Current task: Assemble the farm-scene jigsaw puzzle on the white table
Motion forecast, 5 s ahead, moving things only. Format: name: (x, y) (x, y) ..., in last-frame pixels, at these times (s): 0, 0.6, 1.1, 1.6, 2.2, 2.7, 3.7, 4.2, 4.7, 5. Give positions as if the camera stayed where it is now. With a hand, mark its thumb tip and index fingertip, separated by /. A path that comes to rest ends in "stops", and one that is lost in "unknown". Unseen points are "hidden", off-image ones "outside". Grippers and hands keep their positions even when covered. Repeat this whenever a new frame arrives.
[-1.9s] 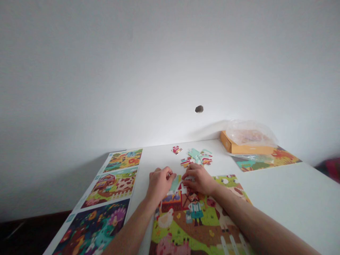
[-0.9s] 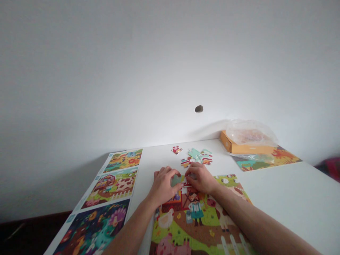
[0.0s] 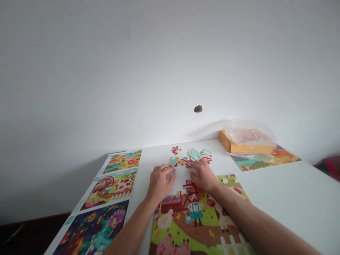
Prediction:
orange, red and blue barn puzzle piece: (185, 161) (187, 165) (178, 175) (179, 183) stops
left hand: (172, 174)/(176, 170) (172, 176)/(178, 170) (171, 172)/(177, 168) (175, 178)/(180, 178) (173, 181)/(178, 180) (174, 181)/(177, 182) (174, 179)/(176, 181) (179, 185)/(179, 181) (179, 180)/(178, 180) (177, 177)/(176, 178)
right hand: (193, 173)/(186, 169) (190, 172)/(189, 171) (184, 183)/(181, 178) (189, 183)/(181, 183) (189, 181)/(184, 182) (187, 182)/(184, 184) (189, 179)/(184, 178) (186, 191)/(181, 178) (183, 186)/(183, 174) (186, 178)/(186, 172)

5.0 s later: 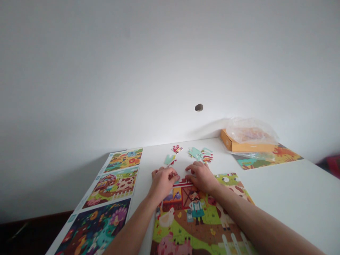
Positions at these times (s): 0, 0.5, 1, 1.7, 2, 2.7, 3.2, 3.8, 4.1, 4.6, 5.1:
partly assembled farm puzzle: (200, 217) (200, 217) (200, 217) (200, 217) (200, 217) (200, 216) (206, 218) (210, 219) stops
red and orange striped roof puzzle piece: (208, 159) (208, 159) (201, 161) (192, 164) (188, 166) (170, 182) (172, 176) (169, 171) (168, 171) (170, 170) hidden
mint green sky puzzle piece: hidden hidden hidden hidden hidden (191, 162) (191, 162) (192, 162) (191, 163) (181, 167) (175, 185)
left hand: (178, 176)/(177, 177) (177, 176)/(176, 177) (175, 174)/(175, 176) (172, 168)/(172, 173) (173, 168)/(175, 169) (169, 172)/(171, 174) (169, 169)/(171, 170) (166, 165)/(169, 165) (165, 166)/(165, 162) (176, 170)/(177, 162) (175, 180)/(178, 178)
right hand: (187, 177)/(186, 171) (182, 194)/(178, 191) (195, 165)/(194, 157) (195, 168)/(192, 162) (190, 170)/(190, 159) (184, 187)/(180, 174) (190, 192)/(178, 188) (191, 166)/(196, 160) (192, 167)/(196, 162) (187, 169)/(188, 167) (187, 175)/(184, 175)

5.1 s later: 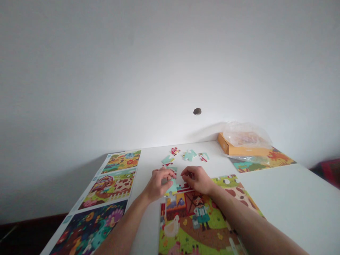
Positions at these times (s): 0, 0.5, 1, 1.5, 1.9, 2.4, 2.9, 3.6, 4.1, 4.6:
mint green sky puzzle piece: (172, 186) (172, 191) (172, 192) (170, 187) (171, 181) (167, 175) hidden hidden hidden hidden
mint green sky puzzle piece: (188, 156) (188, 156) (188, 156) (188, 156) (188, 156) (187, 168) (185, 172) (173, 189) (171, 190) (171, 186)
left hand: (173, 182)/(175, 180) (173, 188)/(177, 186) (171, 191)/(177, 185) (173, 187)/(176, 184) (172, 178)/(174, 177) (169, 177)/(173, 172) (177, 179)/(178, 172) (175, 180)/(177, 179) (174, 188)/(178, 185) (180, 194)/(176, 183)
right hand: (185, 177)/(182, 177) (185, 178)/(182, 180) (185, 179)/(182, 180) (185, 179)/(182, 180) (187, 174)/(183, 170) (188, 173)/(186, 161) (186, 172)/(183, 164) (183, 177)/(182, 181) stops

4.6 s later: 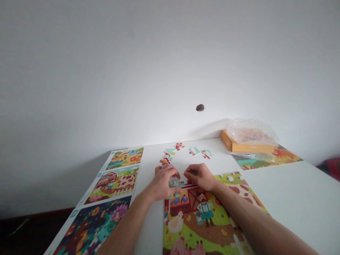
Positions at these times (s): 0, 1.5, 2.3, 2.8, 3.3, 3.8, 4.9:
mint green sky puzzle piece: hidden (171, 160) (180, 161) stops
mint green sky puzzle piece: (174, 183) (176, 171) (182, 166) (185, 164) (187, 165) (188, 163) (191, 163)
mint puzzle piece with red and white tab: (207, 154) (193, 166) hidden hidden hidden (205, 162) (211, 159)
left hand: (183, 190)/(179, 180) (167, 169)/(173, 167) (169, 170)/(172, 165) (176, 176)/(181, 169) (167, 171)/(176, 163) (167, 169)/(169, 160) (185, 206)/(191, 180)
right hand: (186, 173)/(185, 178) (201, 165)/(194, 158) (185, 177)/(183, 170) (187, 168)/(189, 157) (191, 169)/(188, 163) (190, 173)/(183, 168) (195, 168)/(186, 158)

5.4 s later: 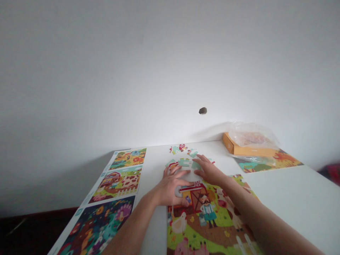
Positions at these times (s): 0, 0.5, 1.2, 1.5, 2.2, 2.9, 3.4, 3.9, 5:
red barn window puzzle piece: (182, 147) (182, 147) hidden hidden (181, 171) (175, 182) (174, 187) stops
left hand: (189, 208)/(194, 185) (187, 207)/(193, 186) (186, 206)/(192, 184) (186, 205)/(193, 184) (183, 176)/(184, 167) (175, 169)/(177, 170) (178, 169)/(179, 171) (179, 170)/(177, 179) (173, 166)/(171, 173)
right hand: (197, 171)/(192, 160) (188, 153)/(183, 145) (180, 150)/(181, 146) (179, 152)/(180, 145) (184, 170)/(183, 177) (181, 182)/(180, 182) (180, 189)/(180, 188) (180, 190)/(180, 186) (177, 196)/(176, 196)

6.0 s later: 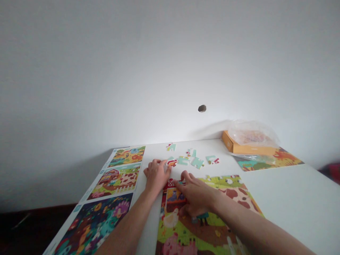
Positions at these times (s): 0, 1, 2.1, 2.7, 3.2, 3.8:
mint green sky puzzle piece: (197, 163) (197, 162) (186, 164) (186, 166) (179, 163) (170, 165)
left hand: (169, 167)/(167, 161) (176, 172)/(177, 163) (180, 170)/(181, 157) (182, 172)/(179, 168) (173, 164)/(173, 157) (164, 164)/(165, 161)
right hand: (183, 216)/(174, 186) (200, 166)/(200, 156) (190, 164)/(191, 169) (192, 164)/(189, 160) (191, 164)/(189, 160) (189, 170)/(186, 168)

